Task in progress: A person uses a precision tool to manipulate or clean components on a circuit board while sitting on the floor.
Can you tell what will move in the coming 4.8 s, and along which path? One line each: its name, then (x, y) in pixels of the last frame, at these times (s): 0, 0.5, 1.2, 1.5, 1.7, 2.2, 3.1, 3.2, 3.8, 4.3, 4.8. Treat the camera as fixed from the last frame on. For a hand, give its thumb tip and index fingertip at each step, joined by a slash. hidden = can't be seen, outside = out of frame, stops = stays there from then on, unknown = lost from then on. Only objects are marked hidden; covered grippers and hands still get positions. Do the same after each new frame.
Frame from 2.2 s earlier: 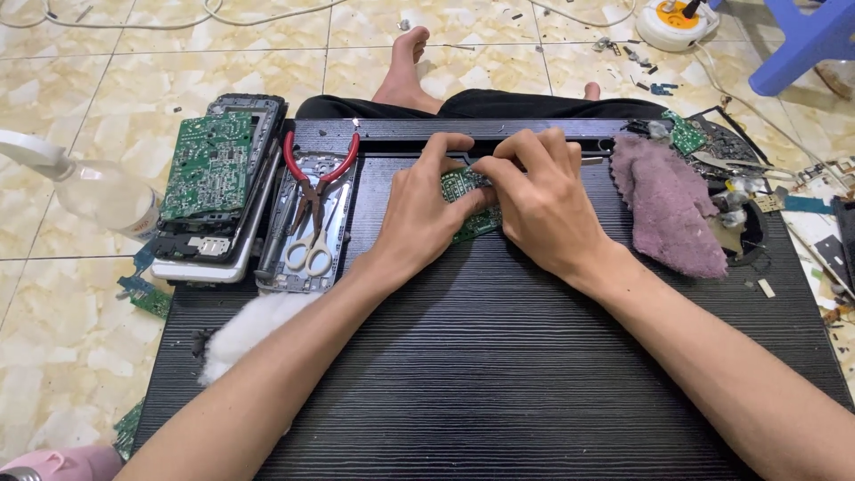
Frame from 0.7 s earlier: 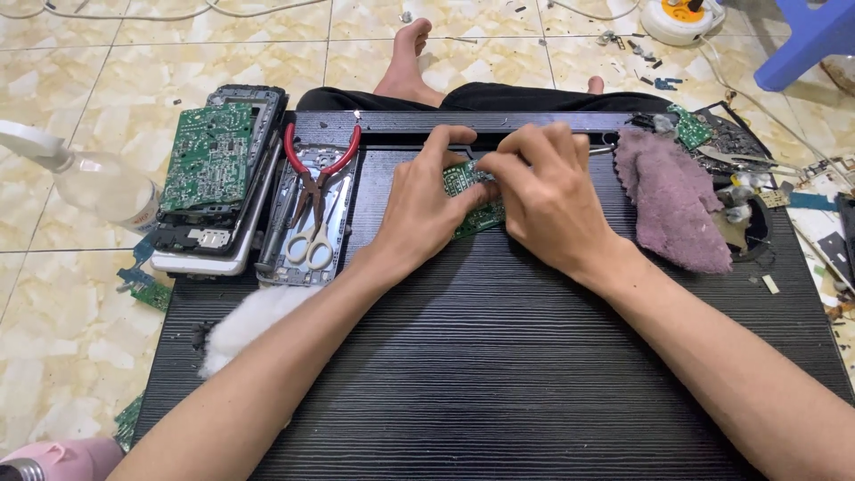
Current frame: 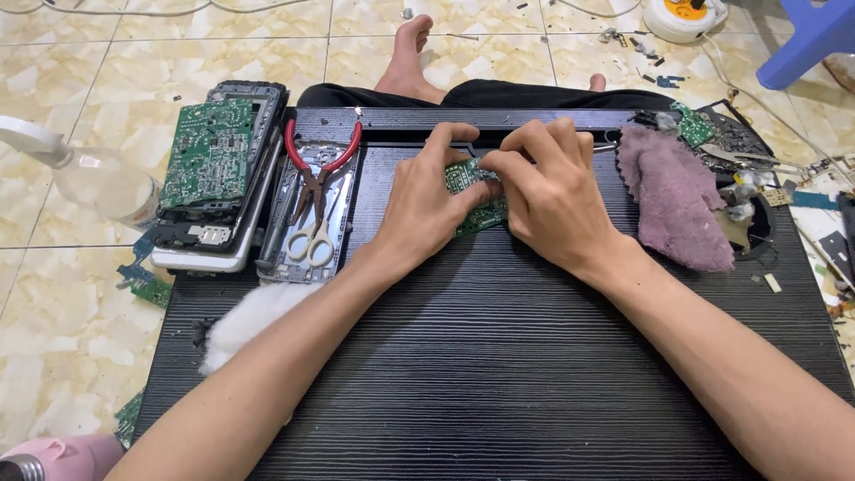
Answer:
small green circuit board: (478, 194) (478, 193) (479, 193) (480, 194) (480, 194) (485, 180) (480, 172) stops
thin metal precision tool: (603, 148) (603, 150) (604, 152) (606, 151) (607, 154) (604, 164) hidden hidden hidden hidden (600, 168)
left hand: (498, 185)/(475, 132) (496, 186)/(474, 131) (497, 187)/(475, 134) (494, 187)/(475, 134) (494, 188)/(479, 140) (506, 218)/(484, 144) stops

